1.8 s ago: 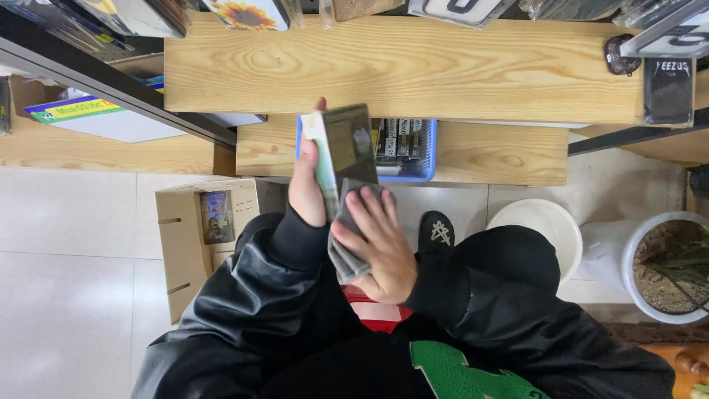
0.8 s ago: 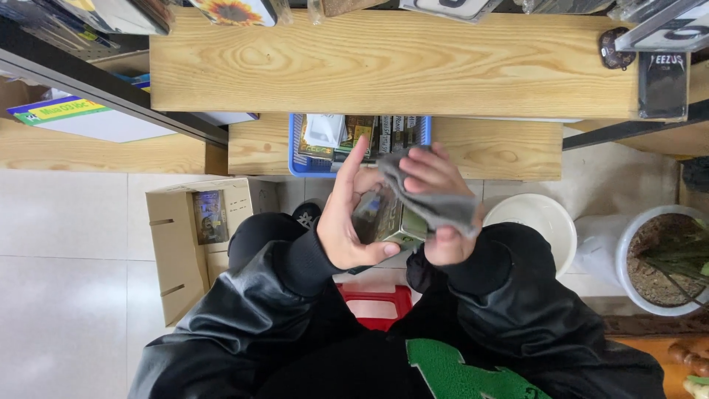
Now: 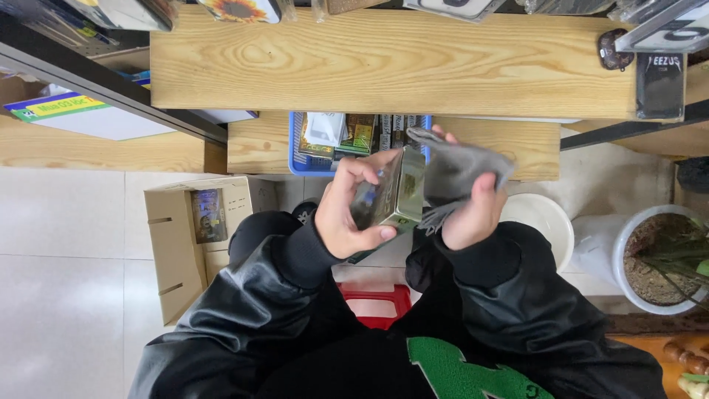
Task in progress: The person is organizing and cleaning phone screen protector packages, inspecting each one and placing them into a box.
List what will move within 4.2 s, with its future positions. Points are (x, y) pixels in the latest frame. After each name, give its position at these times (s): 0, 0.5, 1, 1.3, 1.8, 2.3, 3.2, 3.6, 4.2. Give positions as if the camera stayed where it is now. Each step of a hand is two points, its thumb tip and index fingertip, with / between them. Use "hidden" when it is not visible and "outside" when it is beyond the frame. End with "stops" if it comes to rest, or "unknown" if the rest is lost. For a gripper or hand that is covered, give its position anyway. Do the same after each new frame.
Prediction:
dark holographic screen protector box: (388, 202) (396, 212) (386, 216) (393, 224) (383, 212) (374, 194) (364, 189) (376, 211) (372, 223)
gray cleaning cloth: (456, 175) (443, 179) (433, 208) (444, 182) (430, 204) (443, 168) (413, 204) (451, 163) (413, 202)
left hand: (397, 233)/(382, 178) (402, 237)/(403, 186) (402, 222)/(410, 189) (397, 222)/(411, 183) (396, 212)/(403, 175) (337, 152)/(365, 136) (327, 151)/(329, 116) (352, 160)/(369, 135) (349, 148)/(394, 146)
right hand: (490, 170)/(455, 143) (458, 196)/(419, 155) (450, 237)/(410, 193) (460, 181)/(420, 160) (445, 232)/(406, 180) (469, 156)/(449, 148) (416, 229)/(396, 154) (484, 165)/(449, 108) (418, 243)/(401, 187)

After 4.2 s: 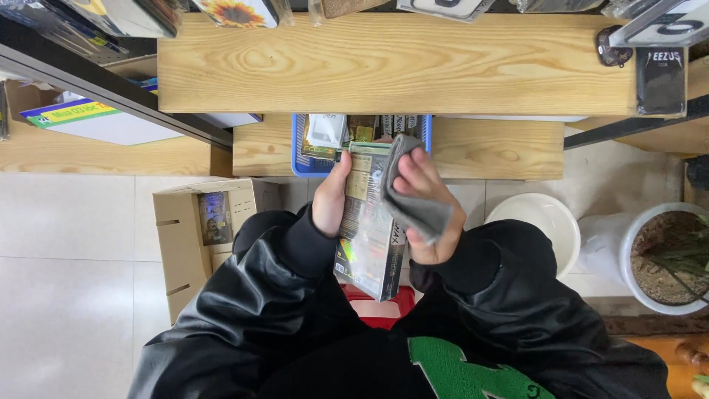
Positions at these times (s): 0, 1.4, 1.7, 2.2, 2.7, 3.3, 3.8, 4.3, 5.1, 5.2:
dark holographic screen protector box: (371, 219) (381, 205) (358, 178) (317, 157) (384, 203) (362, 189) (376, 220) (381, 222) (370, 220) (362, 192)
gray cleaning cloth: (410, 197) (427, 166) (403, 195) (381, 212) (428, 166) (403, 185) (375, 188) (427, 153) (365, 217) (348, 257)
left hand: (347, 146)/(392, 144) (342, 151)/(365, 132) (309, 131)/(330, 120) (259, 129)/(288, 115) (340, 157)/(364, 131) (325, 151)/(354, 117) (357, 167)/(375, 152) (370, 177)/(385, 148) (358, 153)/(365, 146) (339, 141)/(349, 136)
right hand: (415, 237)/(397, 183) (429, 180)/(420, 138) (401, 214)/(387, 169) (382, 235)/(363, 192) (423, 187)/(422, 133) (403, 227)/(394, 162) (370, 231)/(363, 179) (452, 151)/(449, 149) (368, 263)/(348, 221) (354, 306)/(330, 266)

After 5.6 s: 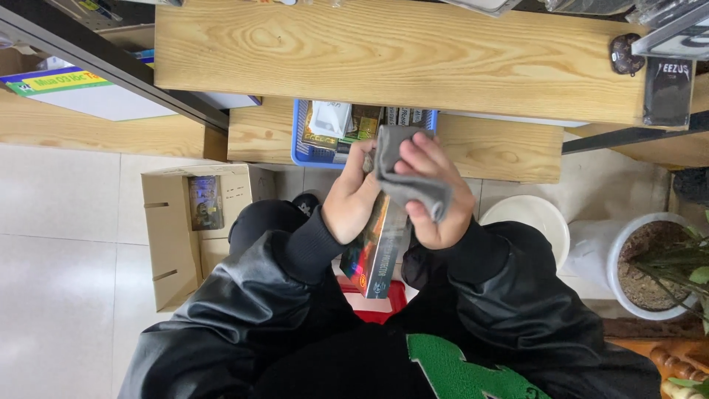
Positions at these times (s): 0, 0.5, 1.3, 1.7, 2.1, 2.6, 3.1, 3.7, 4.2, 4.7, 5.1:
dark holographic screen protector box: (381, 227) (322, 151) (369, 187) (309, 138) (353, 171) (386, 200) (405, 191) (370, 169) (378, 201) (394, 221) (371, 170)
gray cleaning cloth: (408, 174) (358, 233) (435, 162) (367, 215) (380, 198) (424, 171) (462, 154) (406, 196) (398, 182) (418, 165) (447, 164)
left hand: (378, 159)/(385, 149) (284, 103)/(286, 97) (374, 143)/(350, 114) (270, 104)/(255, 93) (347, 133)/(321, 106) (379, 167)/(369, 126) (393, 176)/(400, 150) (343, 132)/(383, 139) (375, 161)/(383, 127) (399, 180)/(415, 143) (348, 134)/(385, 125)
right hand: (411, 204)/(396, 161) (359, 284)/(341, 230) (454, 195)/(450, 169) (359, 252)/(351, 204) (372, 228)/(370, 180) (413, 196)/(415, 146) (471, 164)/(451, 106) (413, 266)/(390, 196) (378, 231)/(384, 166) (415, 196)/(419, 137) (452, 181)/(439, 137)

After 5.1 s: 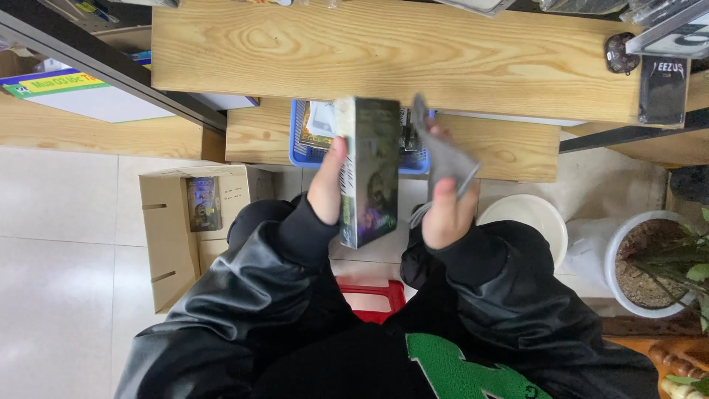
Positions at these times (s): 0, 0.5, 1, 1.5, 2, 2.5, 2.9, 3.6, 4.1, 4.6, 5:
dark holographic screen protector box: (368, 170) (375, 202) (392, 200) (330, 147) (378, 199) (397, 230) (390, 216) (388, 202) (321, 140) (393, 224) (389, 193)
gray cleaning cloth: (443, 163) (389, 185) (450, 141) (354, 226) (385, 193) (423, 171) (436, 157) (437, 151) (346, 231) (416, 161) (454, 136)
left hand: (345, 134)/(382, 125) (369, 150)/(382, 126) (381, 173)/(397, 142) (281, 129)/(323, 107) (366, 161)/(377, 133) (397, 192)/(413, 157) (389, 184)/(411, 146) (373, 174)/(390, 128) (266, 116)/(303, 94) (392, 171)/(407, 143) (392, 171)/(400, 126)
right hand: (448, 180)/(436, 137) (380, 223)/(377, 166) (484, 141)/(477, 147) (346, 277)/(326, 227) (376, 238)/(378, 174) (415, 199)/(416, 133) (440, 170)/(438, 116) (429, 172)/(439, 116) (342, 285)/(318, 233) (415, 190)/(422, 127) (488, 137)/(478, 137)

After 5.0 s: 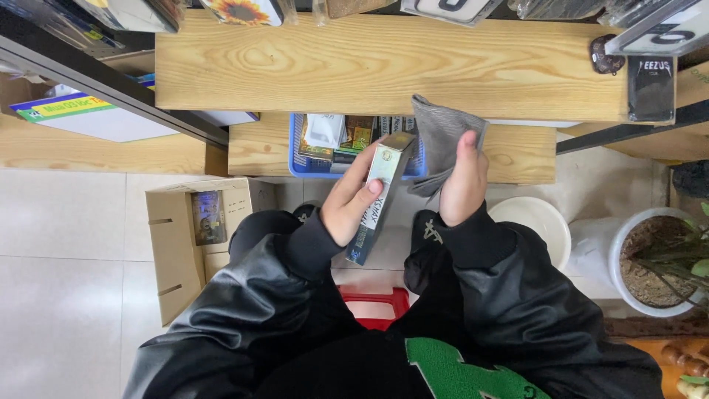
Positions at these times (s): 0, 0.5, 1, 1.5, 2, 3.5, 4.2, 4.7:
dark holographic screen protector box: (379, 197) (388, 210) (389, 208) (334, 142) (359, 193) (292, 135) (321, 156) (318, 158)
gray cleaning cloth: (443, 141) (432, 173) (434, 155) (410, 182) (434, 163) (421, 200) (393, 203) (392, 209)
left hand: (380, 175)/(387, 133) (398, 238)/(400, 163) (385, 229)/(395, 159) (338, 169)/(300, 119) (393, 246)/(370, 141) (317, 146)/(298, 118) (300, 163)/(326, 129) (291, 163)/(322, 130)
right hand: (474, 140)/(466, 141) (457, 203)/(413, 157) (445, 156)/(413, 160) (445, 145)/(398, 134) (469, 151)/(416, 136) (448, 199)/(421, 165) (376, 246)/(389, 183) (391, 242)/(381, 190)

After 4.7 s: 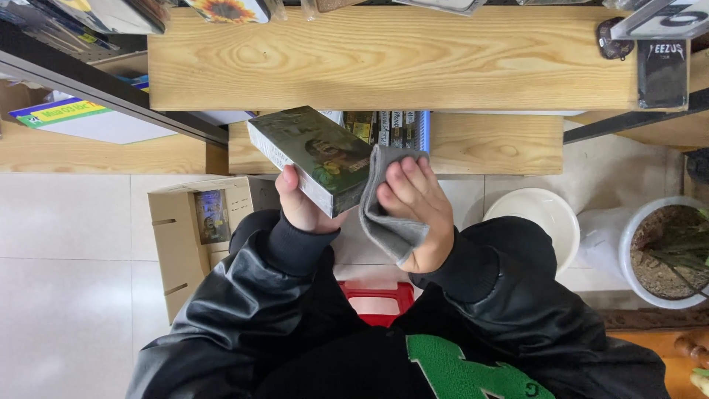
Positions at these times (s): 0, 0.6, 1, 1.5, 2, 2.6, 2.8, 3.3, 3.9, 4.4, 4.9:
dark holographic screen protector box: (311, 157) (312, 142) (332, 148) (316, 141) (351, 174) (330, 160) (356, 186) (319, 152) (326, 162) (337, 156) (351, 168)
gray cleaning cloth: (388, 208) (418, 172) (426, 171) (411, 197) (429, 184) (418, 185) (436, 162) (406, 189) (557, 72) (556, 71) (542, 81)
left hand: (285, 163)/(315, 128) (310, 155)/(330, 124) (353, 186)/(347, 143) (350, 169)/(347, 157) (362, 213)/(340, 144) (326, 176)/(356, 177) (319, 187)/(357, 167) (374, 200)/(334, 117) (366, 191)/(352, 129) (346, 160)/(358, 154) (380, 205)/(370, 152)
right hand: (387, 242)/(375, 189) (446, 181)/(441, 164) (448, 162)/(412, 130) (448, 194)/(385, 136) (459, 168)/(413, 140) (452, 156)/(403, 133) (468, 150)/(423, 126) (427, 178)/(410, 166) (621, 63)/(587, 45) (588, 46)/(571, 45) (558, 70)/(577, 56)

